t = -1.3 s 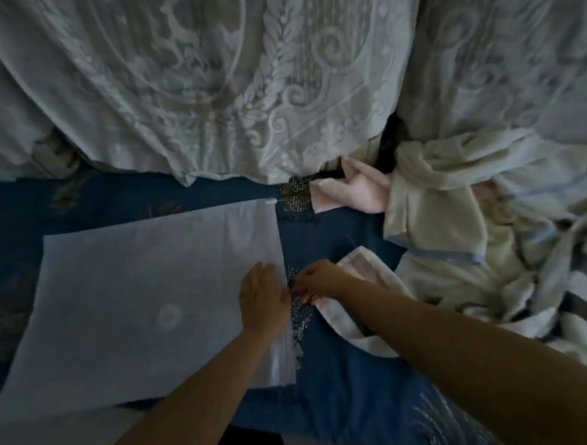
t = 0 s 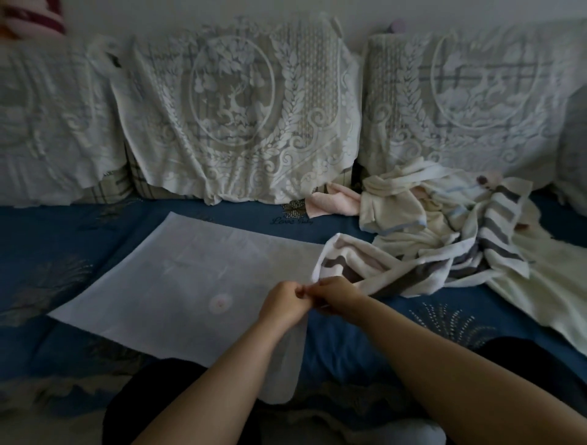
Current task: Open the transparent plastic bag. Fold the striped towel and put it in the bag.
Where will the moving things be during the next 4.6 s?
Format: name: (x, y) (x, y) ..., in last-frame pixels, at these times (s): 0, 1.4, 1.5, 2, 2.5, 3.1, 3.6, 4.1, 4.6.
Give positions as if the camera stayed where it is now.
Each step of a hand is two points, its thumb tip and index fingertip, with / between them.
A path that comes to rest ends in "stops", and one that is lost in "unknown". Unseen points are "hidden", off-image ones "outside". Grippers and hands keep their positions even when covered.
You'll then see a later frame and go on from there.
transparent plastic zip bag: (197, 289) (225, 243) (212, 255) (197, 274) (217, 266) (214, 261) stops
brown and white striped towel: (436, 263) (436, 263) (436, 263) (436, 263) (436, 263) (448, 258) (455, 264) (415, 320) (426, 340)
left hand: (313, 293)/(308, 302) (340, 206)/(351, 177) (320, 205)/(326, 185) (337, 194)/(325, 195) (242, 183)/(231, 162) (364, 277)/(364, 267) (361, 260)/(358, 261) (344, 272)/(351, 265) (352, 263)/(336, 280)
right hand: (296, 292)/(308, 297) (390, 287)/(382, 291) (385, 276)/(380, 290) (365, 299)/(357, 294) (313, 281)/(315, 260) (389, 279)/(390, 263) (429, 286)/(438, 272) (395, 373)/(393, 371) (473, 385)/(467, 324)

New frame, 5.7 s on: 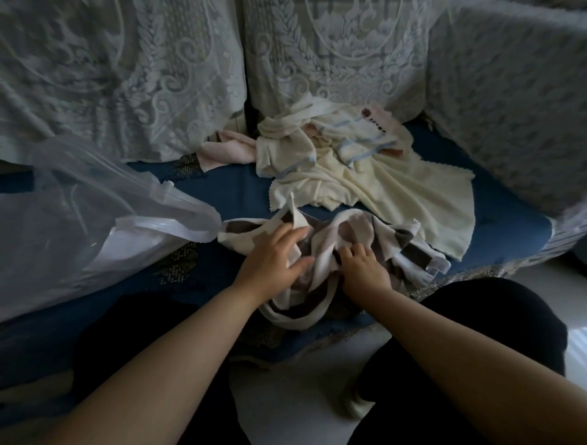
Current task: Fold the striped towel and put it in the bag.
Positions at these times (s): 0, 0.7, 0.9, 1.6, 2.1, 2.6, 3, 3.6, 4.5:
brown and white striped towel: (326, 259) (289, 258) (278, 259) (277, 303) (273, 298) (336, 251) (306, 255) (320, 246) (346, 202)
left hand: (314, 261)/(307, 225) (252, 222)/(266, 204) (221, 214)/(231, 187) (301, 259)/(308, 256) (285, 247)/(293, 237) (319, 257)/(307, 240) (229, 188)/(199, 222) (187, 119)/(133, 119) (233, 220)/(218, 229)
right hand: (341, 268)/(339, 251) (333, 273)/(333, 277) (347, 282)/(344, 287) (290, 245)/(285, 229) (305, 239)/(308, 249) (349, 118)/(358, 127) (439, 106)/(440, 114) (566, 64)/(575, 66) (471, 199)/(463, 197)

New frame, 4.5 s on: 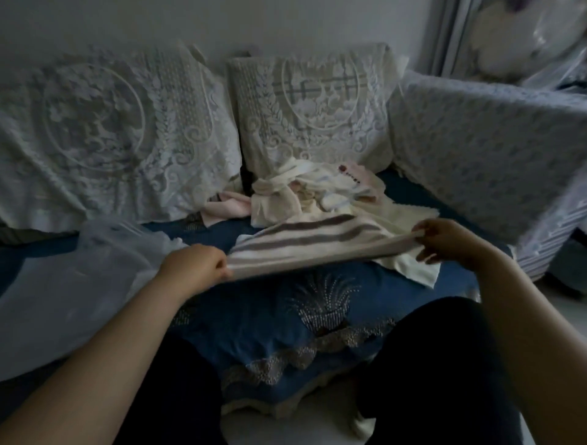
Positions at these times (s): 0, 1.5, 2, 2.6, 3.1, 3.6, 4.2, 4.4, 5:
transparent plastic zip bag: (78, 289) (78, 289) (78, 289) (78, 289) (55, 299) (80, 287) (83, 286) (80, 286) (78, 291)
brown and white striped towel: (312, 243) (239, 273) (238, 275) (234, 290) (166, 257) (177, 285) (162, 296) (163, 297) (172, 307)
left hand: (230, 265)/(218, 272) (212, 256)/(214, 250) (226, 294)/(217, 280) (152, 248)/(147, 250) (126, 284)/(122, 243) (147, 295)/(159, 253) (145, 278)/(149, 254) (149, 284)/(156, 252) (151, 281)/(167, 255)
right hand: (418, 234)/(412, 233) (230, 299)/(234, 282) (262, 327)/(249, 289) (257, 311)/(258, 288) (219, 276)/(216, 262) (218, 283)/(214, 272) (182, 326)/(180, 293) (201, 342)/(203, 309) (210, 320)/(228, 320)

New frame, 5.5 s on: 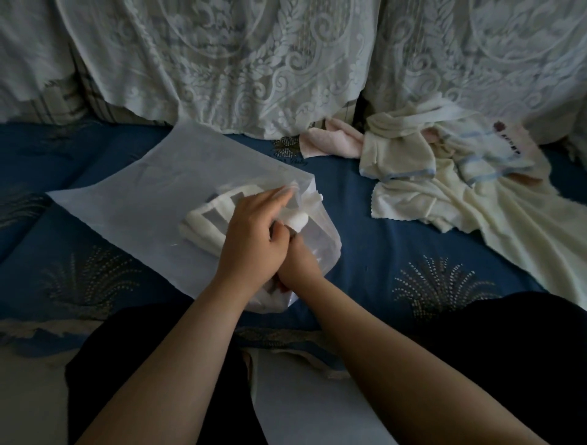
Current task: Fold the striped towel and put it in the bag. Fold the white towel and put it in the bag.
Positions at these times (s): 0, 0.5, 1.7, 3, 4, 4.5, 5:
transparent plastic zip bag: (191, 204) (189, 203) (198, 207) (204, 204) (207, 206) (214, 208) (214, 208)
brown and white striped towel: (234, 225) (287, 188) stops
white towel with thin blue lines: (424, 138) (424, 138) (424, 138) (424, 138) (424, 138) (426, 140) (440, 144)
left hand: (278, 219)/(291, 187) (250, 195)/(258, 186) (256, 230)/(252, 222) (301, 218)/(293, 206) (315, 195)/(316, 170) (370, 177)/(375, 168) (419, 194)/(405, 159)
right hand: (266, 238)/(275, 242) (327, 217)/(336, 205) (277, 292)/(289, 274) (297, 273)/(282, 242) (335, 222)/(335, 217) (416, 192)/(408, 177) (436, 145)/(432, 143)

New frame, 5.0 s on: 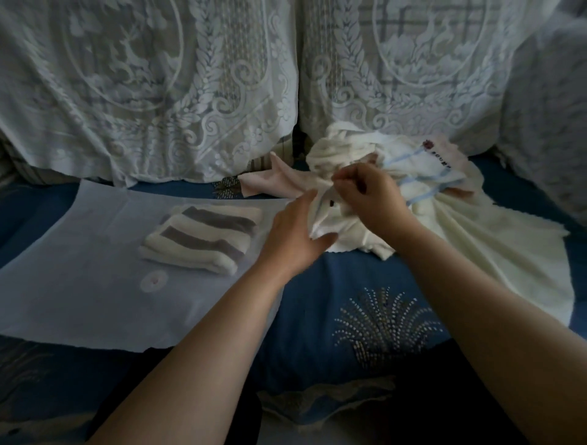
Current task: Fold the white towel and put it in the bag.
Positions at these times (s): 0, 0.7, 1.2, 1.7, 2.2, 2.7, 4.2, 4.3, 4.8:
white towel with thin blue lines: (358, 174) (357, 257) (353, 273) (416, 305) (436, 324) (476, 308) (537, 217) (490, 263) outside
left hand: (335, 231)/(320, 197) (343, 246)/(329, 240) (329, 230)/(323, 249) (365, 254)/(369, 254) (327, 214)/(326, 201) (297, 136)/(296, 126) outside outside outside
right hand: (338, 182)/(335, 180) (373, 228)/(378, 242) (375, 228)/(363, 223) (463, 236)/(430, 219) (500, 256)/(475, 240) outside unknown

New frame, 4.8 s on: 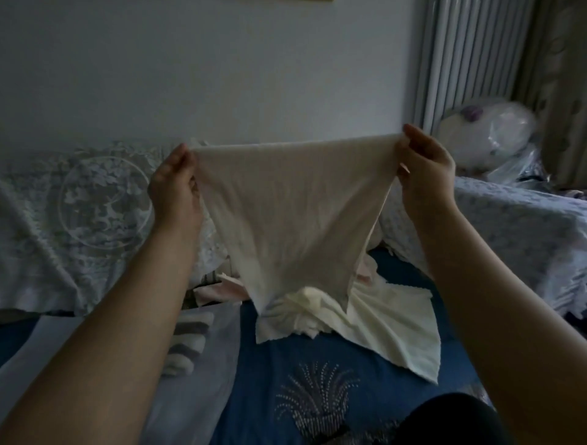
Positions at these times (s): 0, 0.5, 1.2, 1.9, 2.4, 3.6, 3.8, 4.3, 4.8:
transparent plastic zip bag: (179, 385) (179, 385) (179, 385) (179, 385) (179, 385) (91, 380) (95, 376) (102, 375) (100, 373)
white towel with thin blue lines: (298, 216) (320, 372) (313, 345) (277, 343) (276, 345) (227, 371) (217, 382) (176, 391) (127, 413)
left hand: (198, 158)/(193, 148) (242, 368)/(248, 362) (301, 414)/(293, 362) (226, 349)/(220, 332) (217, 374)/(214, 328) (182, 340)/(183, 335) (185, 347)/(187, 333) (173, 352)/(174, 325) (142, 370)/(148, 340)
right hand: (399, 145)/(403, 130) (401, 359)/(383, 349) (355, 355)/(381, 336) (257, 351)/(266, 336) (242, 362)/(278, 340) (254, 385)/(255, 373) (241, 388)/(239, 372) (164, 375)/(164, 369) (151, 406)/(172, 384)

